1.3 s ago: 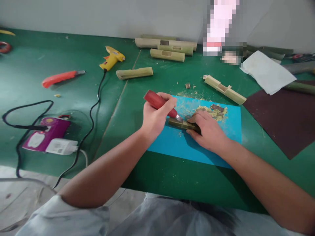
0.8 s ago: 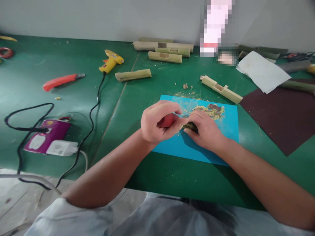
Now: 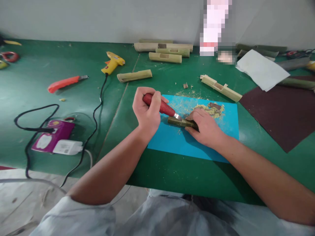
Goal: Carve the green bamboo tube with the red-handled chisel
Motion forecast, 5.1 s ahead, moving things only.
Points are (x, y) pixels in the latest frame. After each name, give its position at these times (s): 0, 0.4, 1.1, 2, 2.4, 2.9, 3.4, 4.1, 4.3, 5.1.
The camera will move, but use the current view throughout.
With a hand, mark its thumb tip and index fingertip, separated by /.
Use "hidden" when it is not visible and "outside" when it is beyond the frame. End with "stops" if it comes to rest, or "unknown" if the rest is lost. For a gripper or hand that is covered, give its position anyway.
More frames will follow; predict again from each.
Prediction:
red-handled chisel: (161, 106) (162, 115) (169, 104) (169, 111) (167, 112) (171, 122) (175, 112) (175, 105) (174, 105) (179, 109)
dark green bamboo tube: (183, 123) (184, 124) (186, 125) (191, 125) stops
left hand: (160, 90)/(159, 95) (179, 107)/(175, 111) (179, 98)/(178, 98) (189, 108)/(186, 108) (188, 111)/(185, 115) (186, 118)/(188, 120) (192, 109)/(186, 117) (191, 103)/(187, 109) (191, 103)/(187, 110) (194, 107)/(189, 112)
right hand: (186, 127)/(187, 123) (186, 128)/(186, 124) (196, 115)/(196, 106) (189, 129)/(194, 127) (188, 129)/(192, 126) (188, 128)/(192, 127) (186, 125)/(189, 124) stops

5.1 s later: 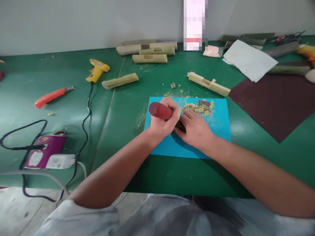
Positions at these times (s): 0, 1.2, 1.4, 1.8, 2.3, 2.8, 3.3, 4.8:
red-handled chisel: (163, 112) (152, 110) (153, 106) (155, 106) (153, 105) (155, 111) (155, 111) (147, 107)
left hand: (179, 108)/(175, 114) (171, 107)/(166, 118) (171, 107)/(166, 118) (174, 102)/(170, 113) (172, 100)/(168, 113) (175, 105)/(171, 115) (176, 104)/(169, 117) (170, 100)/(166, 116)

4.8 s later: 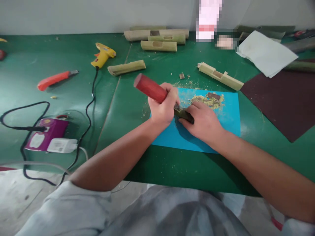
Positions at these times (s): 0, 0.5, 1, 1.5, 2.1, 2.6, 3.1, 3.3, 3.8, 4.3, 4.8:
red-handled chisel: (156, 92) (163, 95) (167, 98) (156, 92) (162, 95) (162, 96) (158, 91) (158, 92) (163, 97) stops
left hand: (181, 86)/(175, 105) (186, 90)/(177, 104) (186, 94)/(178, 105) (180, 89)/(174, 106) (183, 91)/(177, 104) (185, 91)/(177, 104) (180, 88)/(172, 105) (182, 85)/(175, 102) (188, 91)/(176, 105) (184, 89)/(177, 104) (184, 91)/(175, 99)

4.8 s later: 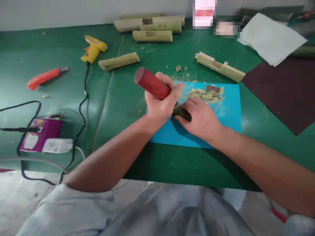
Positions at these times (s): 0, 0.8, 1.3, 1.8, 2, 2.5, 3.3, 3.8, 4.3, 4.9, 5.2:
red-handled chisel: (157, 88) (151, 86) (153, 88) (156, 92) (155, 91) (150, 83) (148, 82) (155, 88) (156, 85) (154, 84) (159, 88)
left hand: (180, 83)/(171, 93) (170, 84)/(167, 98) (176, 78)/(171, 96) (176, 82)/(171, 98) (177, 82)/(171, 98) (171, 80)/(167, 98) (170, 80)/(164, 98) (178, 81)/(172, 99) (177, 75)/(171, 94) (176, 76)/(170, 95) (182, 82)/(171, 100)

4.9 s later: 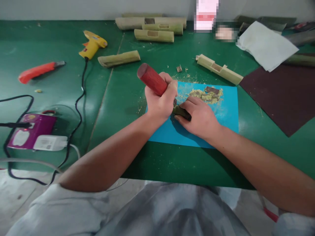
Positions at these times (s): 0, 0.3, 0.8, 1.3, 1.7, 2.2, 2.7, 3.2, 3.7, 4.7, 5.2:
red-handled chisel: (156, 83) (161, 87) (159, 82) (155, 83) (163, 87) (157, 83) (161, 86) (158, 82) (161, 87) (159, 89) (161, 92)
left hand: (179, 76)/(172, 94) (184, 82)/(172, 99) (180, 76)/(174, 94) (179, 77)/(172, 94) (184, 83)/(173, 100) (177, 74)/(172, 94) (184, 78)/(174, 98) (178, 73)/(174, 94) (184, 79)/(176, 99) (183, 79)/(175, 98) (184, 83)/(176, 100)

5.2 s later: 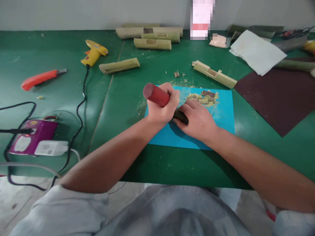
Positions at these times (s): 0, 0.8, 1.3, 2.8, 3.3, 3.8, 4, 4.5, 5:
red-handled chisel: (159, 97) (152, 94) (157, 97) (149, 90) (153, 92) (154, 94) (159, 96) (150, 89) (157, 93)
left hand: (181, 89)/(174, 104) (172, 84)/(171, 102) (179, 89)/(171, 106) (168, 83)/(168, 101) (174, 82)/(171, 101) (176, 85)/(172, 102) (181, 90)/(174, 104) (173, 82)/(168, 104) (180, 84)/(172, 102)

